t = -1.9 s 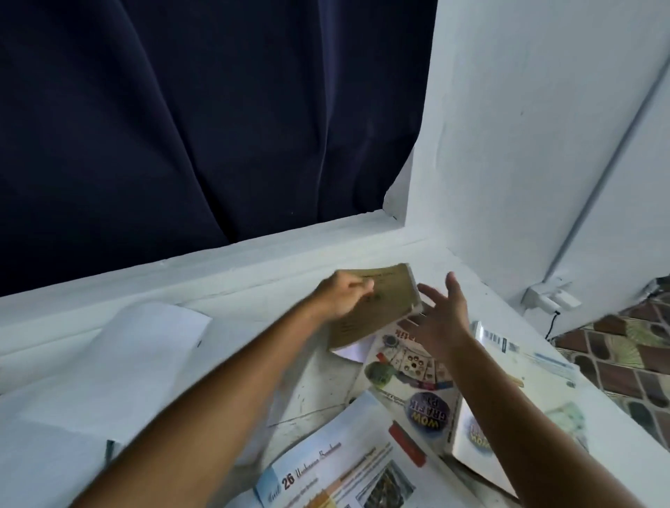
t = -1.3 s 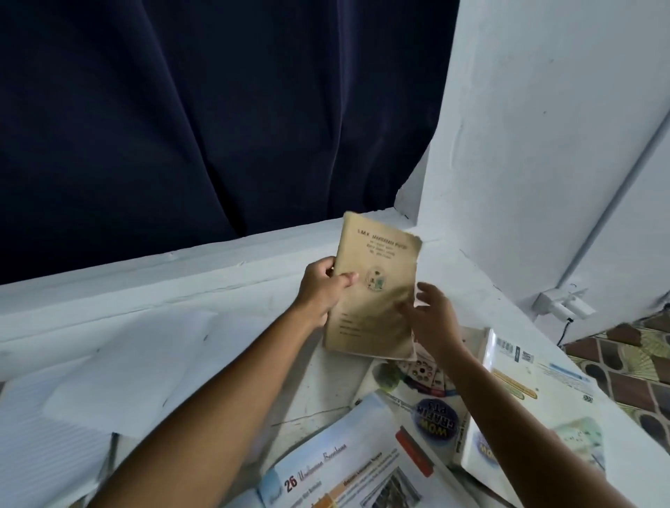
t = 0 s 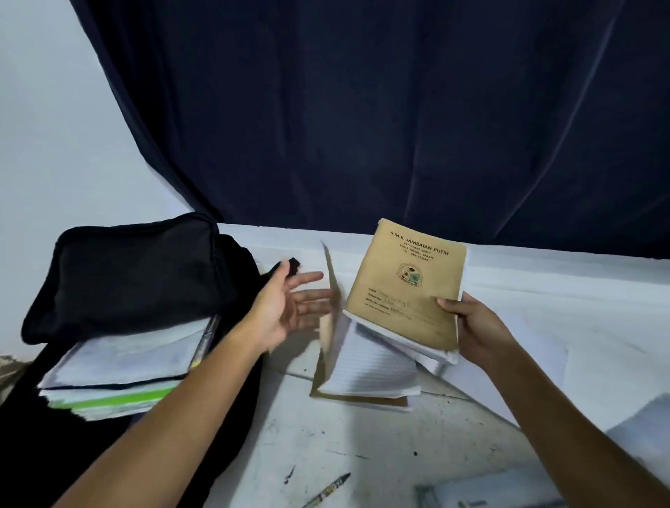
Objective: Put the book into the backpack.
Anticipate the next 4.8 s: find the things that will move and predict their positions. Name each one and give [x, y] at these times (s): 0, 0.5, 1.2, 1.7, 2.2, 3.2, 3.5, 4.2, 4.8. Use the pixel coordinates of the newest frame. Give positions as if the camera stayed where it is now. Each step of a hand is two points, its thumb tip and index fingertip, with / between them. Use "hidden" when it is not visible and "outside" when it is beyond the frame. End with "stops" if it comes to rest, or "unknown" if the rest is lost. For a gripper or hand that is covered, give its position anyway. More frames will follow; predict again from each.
brown exercise book with school crest: [408, 287] [366, 346] [309, 352] [318, 355] [388, 358] [423, 362] stops
brown exercise book with lined pages: [353, 354] [356, 358] [359, 362] [370, 366] [441, 378] [483, 393] [483, 393] [483, 393] [453, 339]
white Buku Latihan exercise book: [518, 361] [518, 361] [472, 342] [487, 355] [520, 352] [608, 375] [600, 377] [632, 319] [473, 362]
Bahasa Melayu Tingkatan 1 textbook: [544, 480] [544, 480] [544, 480] [600, 505] outside outside stops
left hand: [292, 261]/[326, 281] [312, 305]/[321, 324] [293, 337]/[289, 334] [299, 340]/[295, 339] [370, 337]/[365, 339] [482, 324]/[481, 336] [553, 374]/[533, 369] [517, 299]/[511, 308] [406, 342]/[386, 342]
right hand: [434, 302]/[423, 285] [401, 351]/[390, 339] [397, 359]/[406, 336] [433, 327]/[427, 343] [512, 372]/[518, 365] [642, 350]/[587, 358] [634, 356]/[594, 369] [571, 328]/[560, 313] [460, 361]/[474, 343]

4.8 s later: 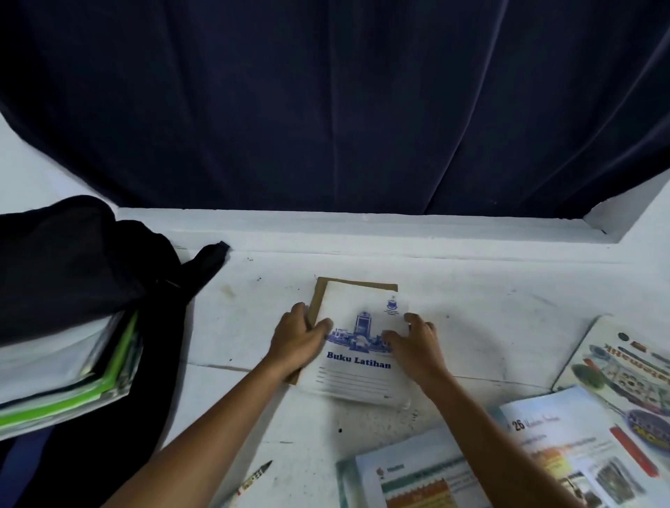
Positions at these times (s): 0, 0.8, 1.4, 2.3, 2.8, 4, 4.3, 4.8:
brown exercise book with school crest: [317, 299] [326, 253] [287, 275] [76, 363] hidden hidden hidden hidden
brown exercise book with lined pages: [371, 314] [327, 243] hidden hidden hidden hidden hidden hidden
white Buku Latihan exercise book: [359, 341] [339, 312] [345, 308] [27, 476] [40, 411] [79, 306] [77, 308] [77, 301]
black backpack: [84, 346] [84, 346] [84, 346] [84, 346] [61, 364] [66, 362] [64, 360] [54, 356]
left hand: [334, 320]/[315, 322] [306, 297]/[303, 270] [315, 313]/[305, 293] outside/[28, 379] outside outside outside outside
right hand: [387, 334]/[402, 314] [357, 311]/[362, 293] [349, 303]/[352, 293] outside/[40, 445] outside/[47, 421] [29, 320]/[63, 310] [16, 324]/[56, 317] [14, 309]/[72, 314]

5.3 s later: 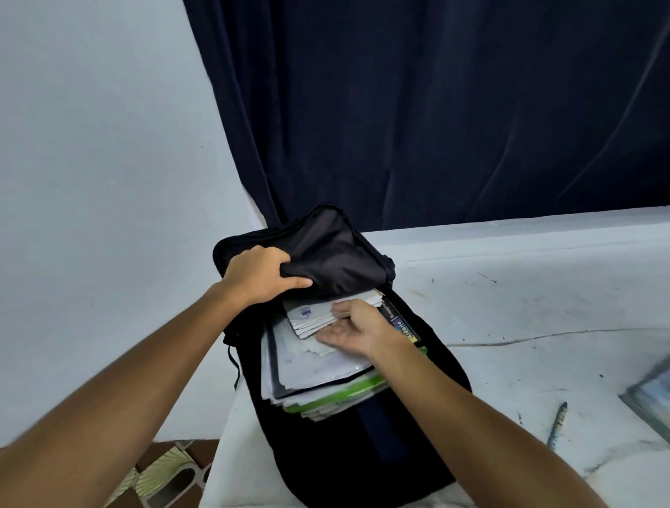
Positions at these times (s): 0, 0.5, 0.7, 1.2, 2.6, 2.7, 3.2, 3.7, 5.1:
white Buku Latihan exercise book: [330, 311] [351, 313] stops
Bahasa Melayu Tingkatan 1 textbook: [654, 396] [654, 396] [654, 396] [668, 430] outside outside [647, 372] [510, 318] [484, 385]
teal OMG Modul workbook: [646, 413] [646, 413] [646, 413] [646, 413] [646, 413] [646, 413] [646, 413] [646, 413] outside
black backpack: [335, 351] [357, 337] stops
left hand: [315, 281]/[281, 279] [542, 330]/[526, 312] outside/[652, 356] outside outside outside outside [595, 337]/[588, 333] outside
right hand: [327, 312]/[323, 313] [608, 334]/[591, 320] outside outside outside outside outside [660, 309]/[641, 302] outside

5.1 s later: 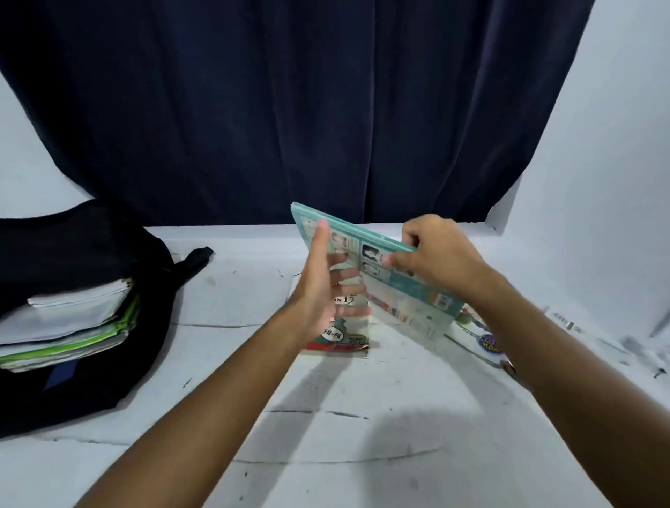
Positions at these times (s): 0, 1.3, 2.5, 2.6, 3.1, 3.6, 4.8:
Bahasa Melayu Tingkatan 1 textbook: [335, 325] [335, 325] [335, 325] [335, 325] [335, 325] [335, 325] [272, 274]
teal OMG Modul workbook: [382, 274] [328, 310] [340, 304] [340, 304] [340, 304] [340, 304] [333, 281]
white Matematik book: [534, 340] [534, 340] [531, 350] [541, 355] [565, 317] [416, 306] [332, 295]
left hand: [329, 224]/[361, 259] [297, 295]/[299, 301] [551, 341]/[530, 335] [551, 338]/[544, 332] [551, 305]/[549, 294] [354, 294]/[363, 264] [302, 281]/[300, 269]
right hand: [380, 259]/[411, 254] [369, 307]/[369, 304] [617, 372]/[599, 379] [623, 369]/[603, 376] [665, 311]/[582, 304] [441, 299]/[426, 288] [345, 285]/[352, 276]

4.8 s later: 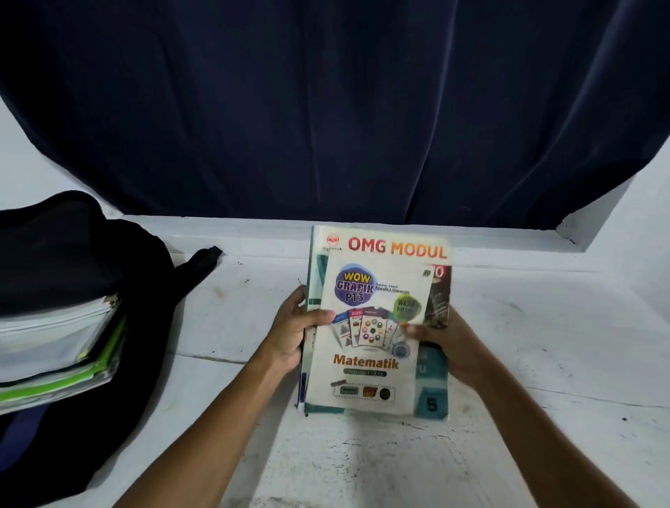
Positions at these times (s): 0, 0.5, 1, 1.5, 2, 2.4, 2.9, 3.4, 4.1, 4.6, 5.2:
Bahasa Melayu Tingkatan 1 textbook: [306, 346] [373, 232] [372, 225] [330, 239] [327, 232] hidden hidden hidden hidden hidden [131, 507]
teal OMG Modul workbook: [377, 319] [385, 307] [381, 302] [384, 310] [372, 306] [305, 317] [158, 382] outside outside outside outside
white Matematik book: [371, 330] [374, 337] [372, 336] [374, 342] [342, 326] [270, 307] [90, 372] outside outside outside outside
left hand: [339, 323]/[332, 296] [348, 349]/[335, 309] [358, 351]/[342, 322] [353, 354]/[346, 328] [316, 321]/[310, 282] [89, 313]/[132, 309] [67, 399]/[85, 366] outside outside outside outside
right hand: [398, 333]/[402, 311] [407, 329]/[406, 299] [413, 291]/[485, 230] [376, 306]/[341, 256] [390, 290]/[382, 267] [349, 322]/[343, 294] [164, 437]/[189, 376] outside/[27, 393] outside outside outside

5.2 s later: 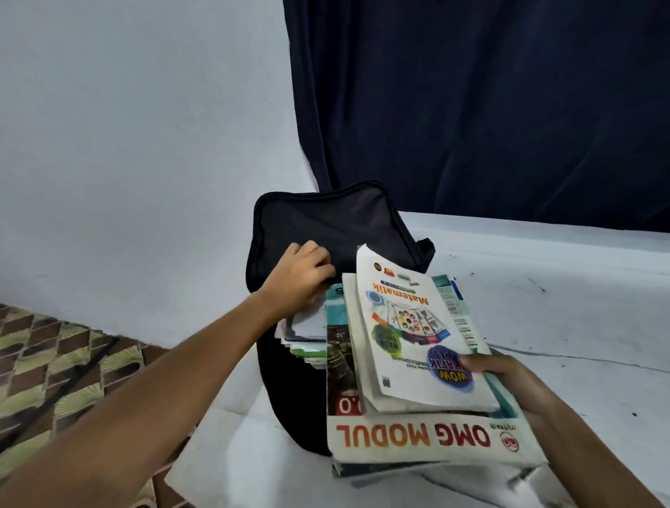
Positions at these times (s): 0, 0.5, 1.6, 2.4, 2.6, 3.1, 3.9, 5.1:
white Buku Latihan exercise book: [361, 288] [361, 288] [364, 282] [369, 212] [370, 211] [366, 226] [366, 225] [352, 267]
teal OMG Modul workbook: [419, 382] [454, 408] [456, 398] [378, 338] [369, 333] [342, 299] [342, 293] [334, 301]
white Matematik book: [419, 335] [441, 377] [436, 375] [365, 306] [359, 293] [340, 270] [341, 267] [339, 284]
black backpack: [330, 309] [330, 309] [331, 307] [342, 282] [342, 278] [343, 277] [348, 277] [352, 297]
left hand: [325, 283]/[325, 272] [334, 314]/[330, 269] [340, 297]/[341, 268] [348, 218]/[351, 181] [348, 215]/[353, 179] [345, 227]/[351, 182] [342, 224]/[341, 202] [291, 191]/[274, 184]
right hand: [466, 396]/[423, 367] [485, 399]/[452, 374] [477, 382]/[453, 359] [402, 332]/[381, 319] [386, 313]/[374, 305] [363, 277]/[362, 275] [365, 273]/[364, 271] [407, 219]/[419, 206]

